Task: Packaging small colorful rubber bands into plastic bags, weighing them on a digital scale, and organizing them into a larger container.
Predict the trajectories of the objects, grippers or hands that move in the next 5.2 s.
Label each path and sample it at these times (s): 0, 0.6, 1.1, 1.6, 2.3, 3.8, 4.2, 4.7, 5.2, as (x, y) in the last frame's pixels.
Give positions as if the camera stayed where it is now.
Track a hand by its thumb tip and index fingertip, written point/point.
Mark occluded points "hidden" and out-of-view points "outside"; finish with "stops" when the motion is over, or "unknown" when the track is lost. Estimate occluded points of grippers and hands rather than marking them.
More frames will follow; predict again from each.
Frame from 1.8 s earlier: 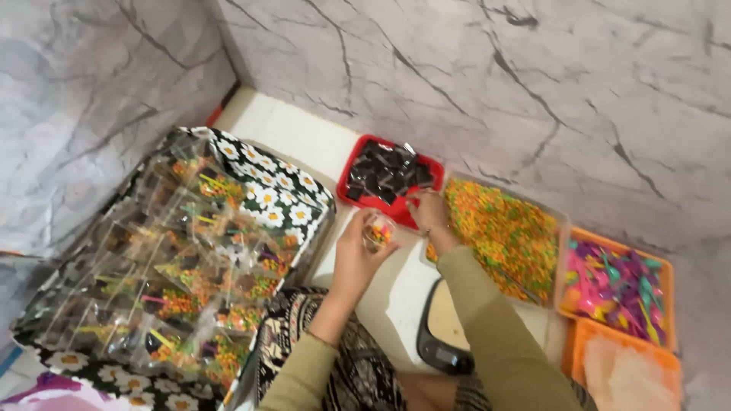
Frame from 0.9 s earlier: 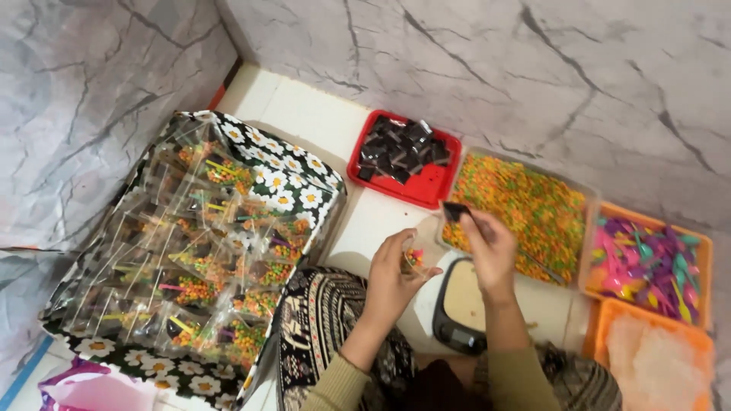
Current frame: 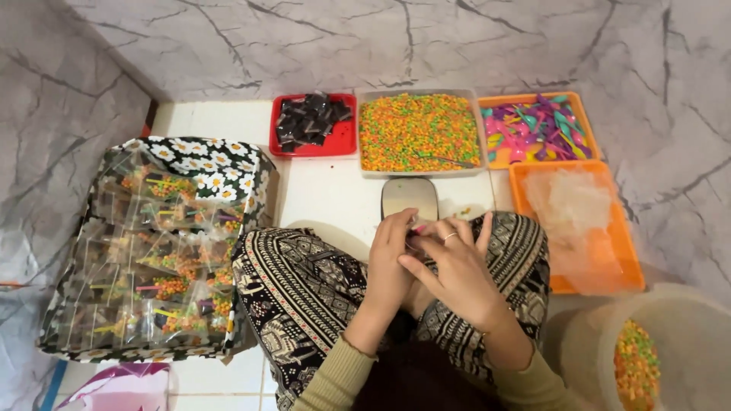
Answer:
clear bag of colorful pieces with dark packet: (413, 237) (423, 255) (419, 276) (429, 276) (442, 284) (390, 267) (195, 173) (188, 188) (219, 186)
small dark packet: (412, 236) (428, 255) (442, 273) (456, 273) (465, 280) (369, 247) (174, 161) hidden hidden
left hand: (425, 248)/(415, 213) (445, 254)/(438, 236) (439, 263)/(435, 258) (443, 263)/(441, 257) (459, 273)/(463, 265) (366, 238)/(370, 237) (160, 163)/(164, 164) (161, 180)/(164, 178) (287, 161)/(281, 148)
right hand: (403, 257)/(414, 247) (419, 278)/(427, 261) (453, 270)/(452, 271) (465, 267)/(478, 267) (471, 275)/(488, 276) (422, 248)/(420, 232) (468, 213)/(469, 206) (469, 226)/(469, 220) (474, 228)/(470, 221)

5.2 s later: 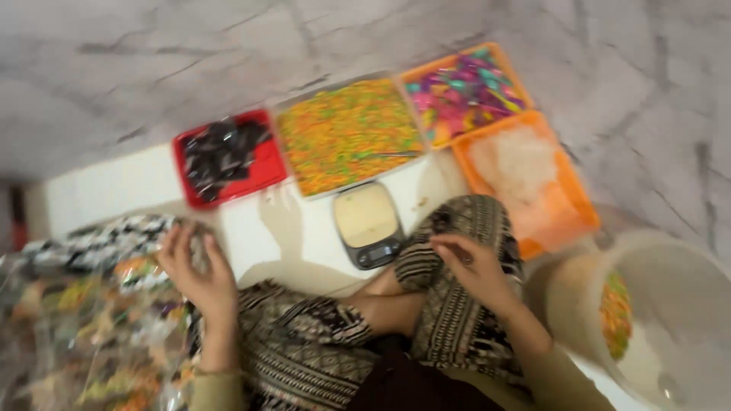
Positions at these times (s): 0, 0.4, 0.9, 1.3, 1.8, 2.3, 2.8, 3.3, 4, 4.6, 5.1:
clear plastic zip bag: hidden hidden hidden (527, 159) (459, 203) (454, 227) (437, 239) (437, 233) (427, 191) (412, 183) (419, 196)
left hand: (208, 237)/(194, 227) (397, 237)/(394, 222) (383, 269)/(379, 258) (383, 262)/(380, 251) (427, 236)/(412, 211) (438, 254)/(440, 244) (448, 261)/(447, 254) (459, 253)/(430, 213) (443, 207)/(431, 169) (434, 199)/(408, 160) (435, 210)/(406, 171)
right hand: (439, 245)/(431, 235) (524, 180)/(528, 172) (494, 165)/(514, 169) (522, 169)/(551, 148) (485, 199)/(480, 198) (439, 263)/(445, 234) (452, 255)/(445, 247) (450, 235)/(452, 229) (459, 132)/(459, 129) (452, 122)/(453, 121) (442, 174)/(446, 161)

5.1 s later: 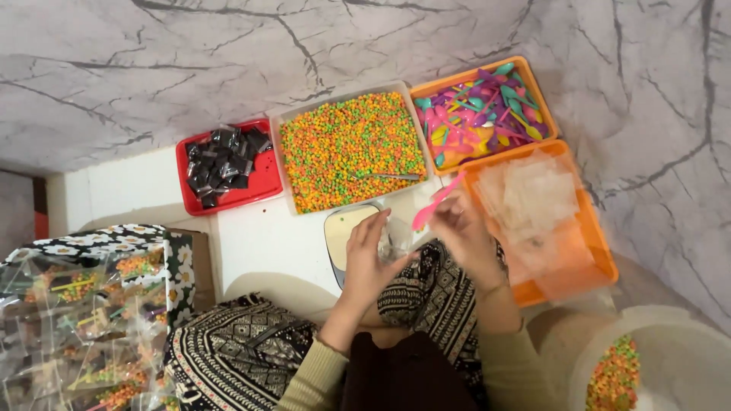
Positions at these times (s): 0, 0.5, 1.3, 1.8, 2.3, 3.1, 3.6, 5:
clear plastic zip bag: (400, 239) (393, 264) (323, 239) (277, 179) (309, 163) (309, 158) (307, 160) (315, 166)
small pink plastic spoon: (435, 203) (390, 276) (326, 239) (281, 184) (311, 168) stops
metal spoon: (388, 176) (388, 176) (379, 175) (380, 163) (370, 150) (360, 115) (361, 146) (367, 140)
left hand: (416, 255)/(388, 211) (409, 282)/(382, 235) (340, 250)/(316, 211) (299, 191)/(261, 152) (326, 172)/(293, 137) (334, 166)/(299, 143) (330, 173)/(300, 146) (328, 181)/(302, 148)
right hand: (426, 219)/(433, 205) (403, 252)/(406, 241) (390, 177)/(392, 171) (396, 159)/(397, 158) (387, 135)/(382, 139) (378, 105)/(373, 109) (386, 135)/(381, 136) (398, 122)/(391, 130)

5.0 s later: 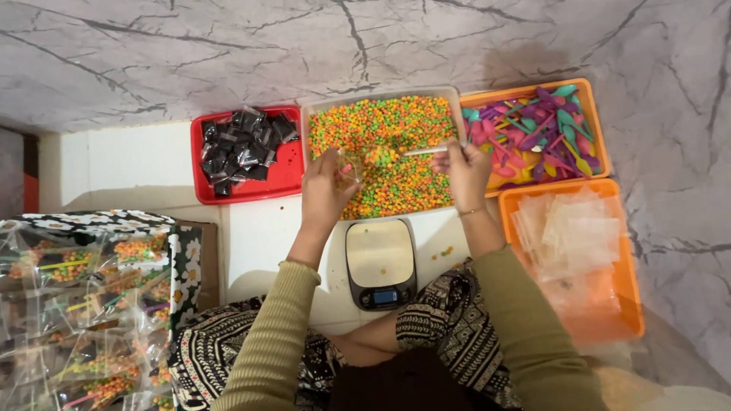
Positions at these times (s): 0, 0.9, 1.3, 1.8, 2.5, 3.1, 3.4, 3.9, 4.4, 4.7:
clear plastic zip bag: (348, 171) (346, 167) (344, 170) (353, 179) (378, 258) (367, 338) (376, 335) (380, 356) (341, 288) (330, 229)
small pink plastic spoon: (347, 170) hidden hidden hidden hidden (370, 335) (380, 332) (384, 355) (341, 288) hidden
metal spoon: (411, 152) (408, 178) (415, 155) (389, 169) (399, 225) (408, 272) (408, 272) (408, 272) (429, 199) (416, 183)
left hand: (360, 190)/(338, 151) (370, 179)/(337, 145) (368, 182)/(330, 149) (379, 191)/(341, 153) (406, 274)/(366, 228) (389, 346)/(352, 313) (380, 342)/(357, 320) (400, 365)/(376, 327) (359, 301)/(329, 262) (349, 248)/(325, 209)
right hand: (451, 140)/(441, 146) (429, 170)/(421, 180) (459, 144)/(448, 148) (418, 174)/(409, 170) (390, 252)/(394, 230) (397, 333)/(388, 328) (418, 333)/(411, 329) (413, 348)/(406, 348) (447, 207)/(442, 202) (439, 188)/(437, 186)

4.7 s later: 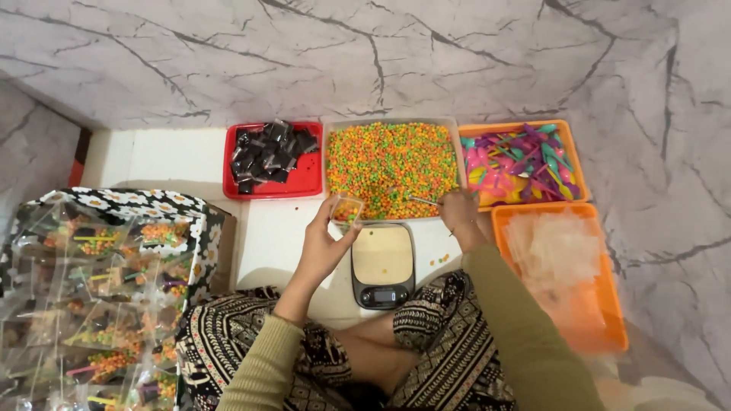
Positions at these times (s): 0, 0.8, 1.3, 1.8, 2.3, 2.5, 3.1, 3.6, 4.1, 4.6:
clear plastic zip bag: (347, 211) (351, 189) (365, 177) (357, 182) (361, 254) (375, 280) (386, 247) stops
small pink plastic spoon: hidden hidden hidden hidden hidden (372, 278) (398, 245) stops
metal spoon: (419, 200) (409, 187) (417, 144) (422, 166) (416, 201) stops
left hand: (362, 229)/(345, 194) (366, 198)/(345, 167) (378, 188)/(356, 160) (370, 183)/(354, 165) (384, 266)/(349, 234) (391, 301)/(346, 254) (317, 325)/(291, 301) (327, 324)/(306, 298) stops
right hand: (440, 205)/(438, 204) (432, 172)/(422, 182) (454, 116)/(441, 131) (458, 167)/(445, 172) (368, 284)/(372, 252) (387, 278)/(386, 276) (416, 253)/(417, 248) (418, 262)/(425, 251) (434, 260)/(436, 247) (436, 258)/(438, 243)

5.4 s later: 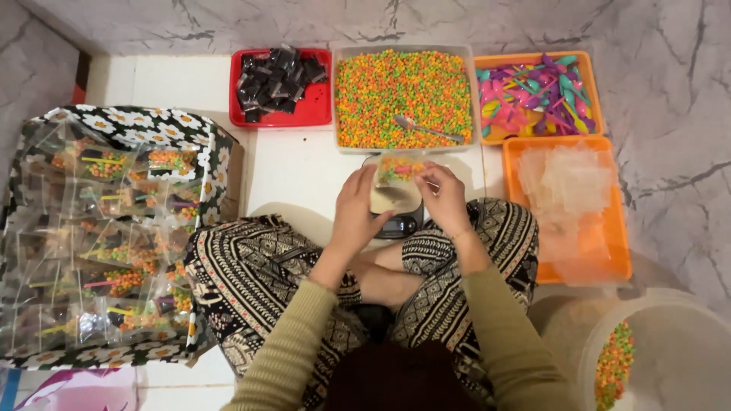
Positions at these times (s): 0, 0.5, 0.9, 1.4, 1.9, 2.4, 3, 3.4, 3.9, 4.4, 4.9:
clear plastic zip bag: (400, 170) (385, 138) (374, 115) (372, 112) (379, 109) (388, 105) (366, 132) (373, 166) (392, 173) (386, 180) (386, 180)
metal spoon: (427, 130) (419, 128) (411, 128) (434, 94) (411, 97) (426, 91) (433, 108) (432, 133) stops
left hand: (393, 213)/(375, 166) (401, 149)/(391, 114) (390, 121)/(379, 85) (381, 123)/(372, 85) (388, 118)/(380, 88) (397, 118)/(383, 85) (385, 140)/(362, 107) (393, 175)/(366, 143) (331, 222)/(294, 194) (323, 222)/(298, 200) (322, 221)/(298, 201)
right hand: (418, 177)/(418, 176) (445, 124)/(445, 124) (439, 127)/(440, 129) (448, 72)/(448, 73) (424, 81)/(420, 78) (456, 64)/(450, 71) (457, 93)/(453, 99) (399, 162)/(399, 139) (416, 171)/(416, 170) (424, 188)/(431, 178) (444, 182)/(444, 173)

